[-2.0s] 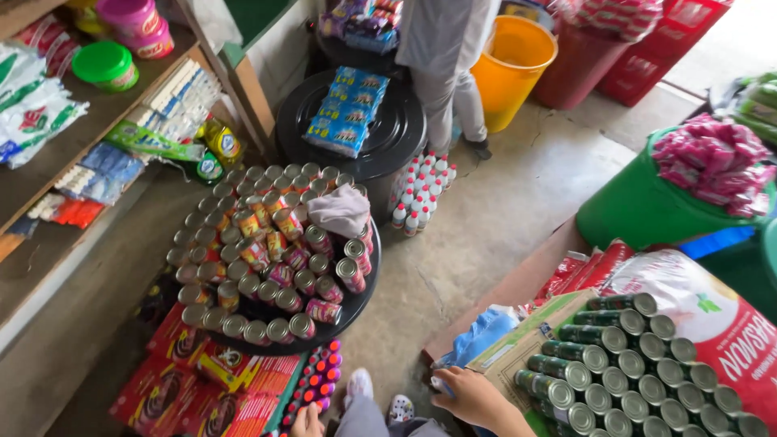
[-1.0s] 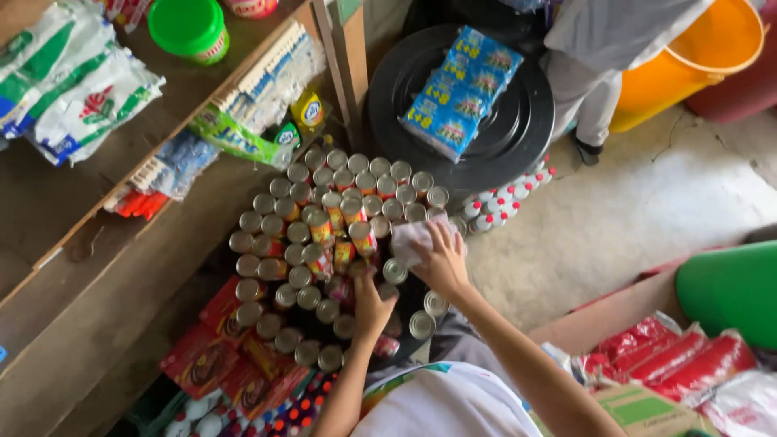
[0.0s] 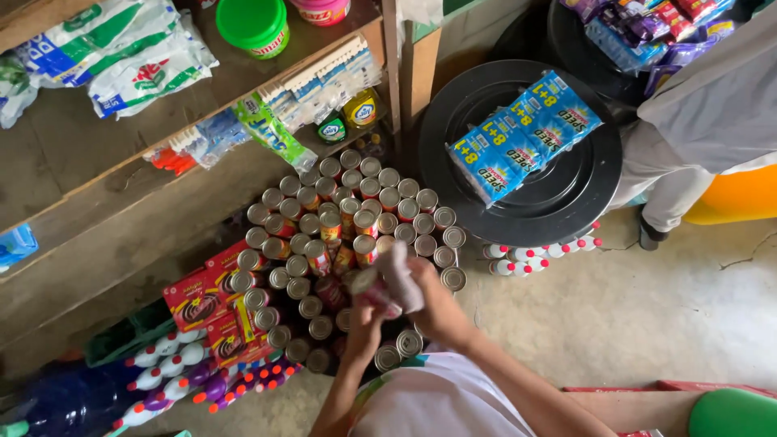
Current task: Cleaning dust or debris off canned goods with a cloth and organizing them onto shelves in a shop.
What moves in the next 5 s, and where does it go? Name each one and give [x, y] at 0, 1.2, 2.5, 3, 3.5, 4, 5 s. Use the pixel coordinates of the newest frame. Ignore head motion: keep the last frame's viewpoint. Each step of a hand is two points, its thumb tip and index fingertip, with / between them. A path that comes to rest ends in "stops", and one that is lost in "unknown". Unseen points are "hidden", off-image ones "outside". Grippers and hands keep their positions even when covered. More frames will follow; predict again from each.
pale lilac cloth: [401, 277] [417, 273] [409, 289] [395, 292] [419, 271] [430, 249] [428, 296]
pink-labelled can: [374, 291] [398, 310] [388, 277] [379, 284] [391, 283] [407, 284] [393, 277]
left hand: [380, 306]/[370, 287] [386, 289]/[411, 280] [372, 277]/[397, 266] [372, 280]/[402, 269] [365, 266]/[396, 257] [397, 286]/[406, 260] [397, 295]/[388, 257]
right hand: [407, 296]/[415, 266] [394, 319]/[410, 271] [405, 313]/[415, 275] [391, 323]/[400, 274] [405, 295]/[411, 261] [425, 282]/[427, 257] [413, 336]/[421, 296]

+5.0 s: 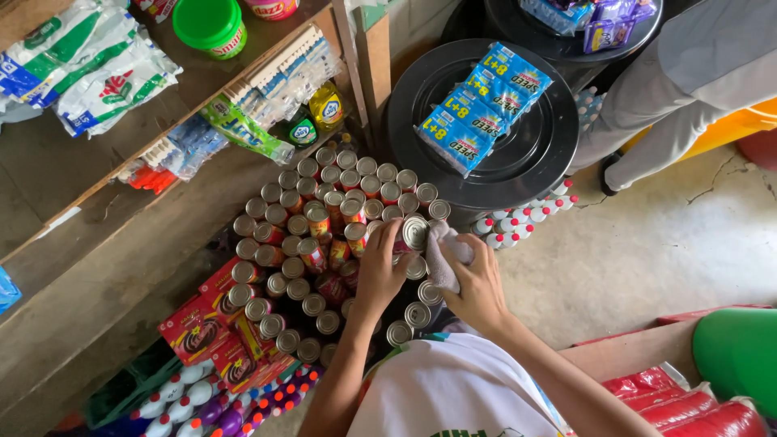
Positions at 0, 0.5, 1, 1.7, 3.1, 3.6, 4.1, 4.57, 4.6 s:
pale lilac cloth: [446, 254] [437, 257] [432, 230] [403, 266] [418, 275] [419, 272] [438, 242] stops
pink-labelled can: [409, 237] [415, 244] [425, 254] [372, 240] [380, 276] [384, 269] [409, 262] [422, 275] [420, 277]
left hand: [417, 254]/[401, 218] [423, 259]/[411, 224] [437, 267]/[419, 230] [361, 242]/[385, 233] [359, 276]/[381, 261] [365, 269]/[389, 252] [385, 266]/[397, 253] [444, 286]/[416, 253] [441, 287]/[412, 255]
right hand: [439, 290]/[440, 249] [454, 286]/[430, 247] [436, 259]/[424, 224] [410, 298]/[389, 257] [414, 299]/[413, 258] [410, 298]/[402, 258] [431, 268]/[424, 246] [433, 249]/[423, 232] [433, 259]/[422, 234]

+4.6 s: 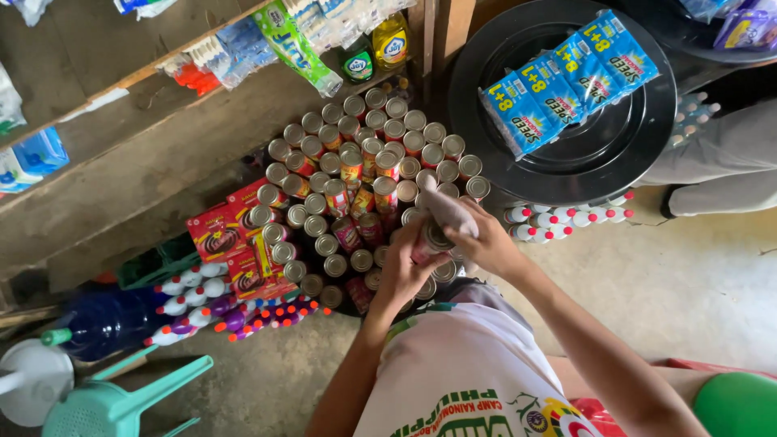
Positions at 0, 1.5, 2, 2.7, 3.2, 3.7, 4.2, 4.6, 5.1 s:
pale lilac cloth: [448, 210] [408, 245] [410, 212] [390, 194] stops
pink-labelled can: [430, 240] [422, 286] [389, 253] [300, 313] [103, 433] outside outside outside outside
left hand: [448, 256]/[427, 217] [437, 301]/[419, 259] [361, 250]/[392, 232] [273, 313]/[294, 284] outside/[92, 414] outside outside outside outside
right hand: [449, 226]/[443, 199] [396, 286]/[394, 268] [416, 249]/[399, 213] [322, 294]/[313, 289] outside/[125, 416] outside outside outside outside

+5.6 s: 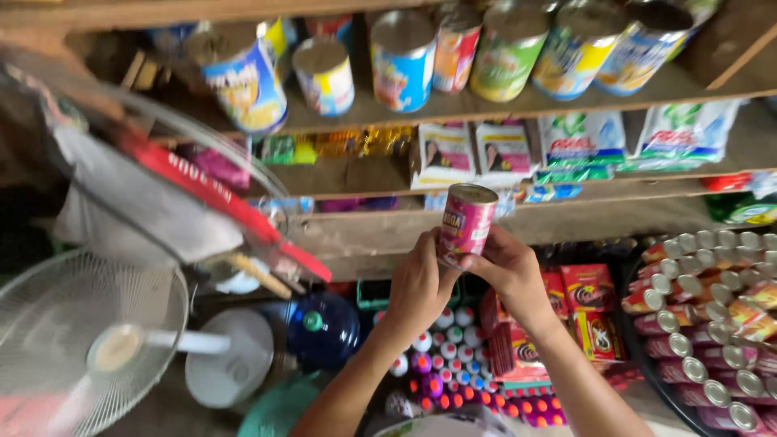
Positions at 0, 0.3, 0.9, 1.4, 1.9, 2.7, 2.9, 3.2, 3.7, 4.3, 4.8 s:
pink-labelled can: [466, 225] [506, 149] outside outside outside hidden hidden hidden hidden hidden hidden
left hand: [465, 259]/[442, 228] [482, 192]/[469, 154] [510, 105]/[493, 77] [498, 102]/[481, 79] [499, 104]/[475, 84] unknown
right hand: [468, 255]/[467, 224] [495, 191]/[503, 147] outside outside outside outside outside outside outside outside outside

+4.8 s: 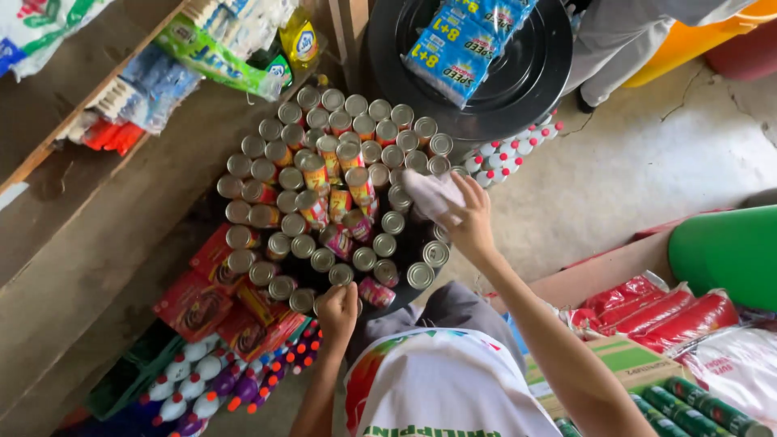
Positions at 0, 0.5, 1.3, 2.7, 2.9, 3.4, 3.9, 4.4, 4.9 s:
pale lilac cloth: [432, 194] [510, 149] [431, 135] [449, 168] [471, 124] [464, 151] [488, 147] [481, 146] [471, 153]
pink-labelled can: hidden [387, 207] [409, 166] [432, 143] [448, 166] [434, 166] [448, 154] [456, 163] [428, 149]
left hand: [354, 285]/[348, 302] [391, 218]/[370, 194] [410, 171]/[399, 154] [431, 148]/[446, 133] [432, 153]/[443, 140] [441, 169]/[434, 151] [463, 173]/[449, 130] [470, 184]/[459, 136] [405, 145]/[432, 129]
right hand: [446, 219]/[439, 201] [533, 125]/[518, 132] [444, 163]/[431, 129] [456, 204]/[450, 155] [459, 165]/[459, 119] [460, 187]/[465, 127] [504, 181]/[472, 143] [493, 175]/[461, 134] [468, 181]/[461, 135]

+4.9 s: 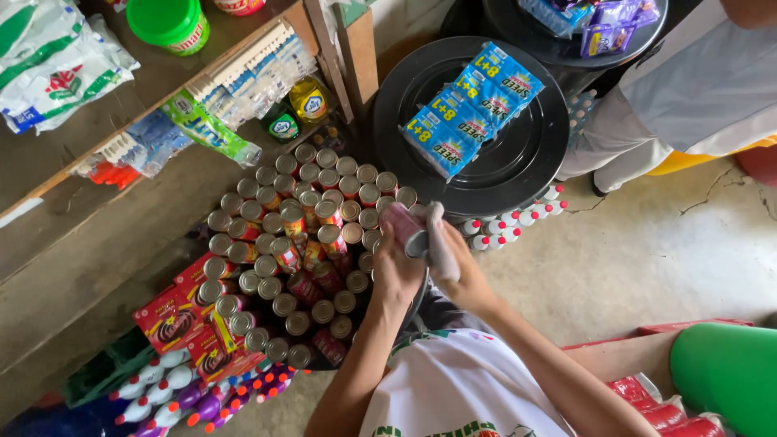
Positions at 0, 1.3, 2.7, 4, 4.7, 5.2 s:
pale lilac cloth: [441, 243] [444, 205] [422, 255] [443, 244] [415, 237] [415, 248]
pink-labelled can: [406, 229] [429, 241] [405, 222] [414, 245] [397, 245] [388, 245]
left hand: [384, 223]/[413, 211] [405, 228]/[427, 217] [388, 230]/[419, 214] [428, 259]/[413, 221] [411, 256]/[393, 234] [392, 246]/[382, 231]
right hand: [436, 265]/[436, 223] [432, 243]/[439, 195] [431, 284]/[423, 235] [449, 277]/[431, 236] [414, 261]/[416, 219] [410, 275]/[414, 227]

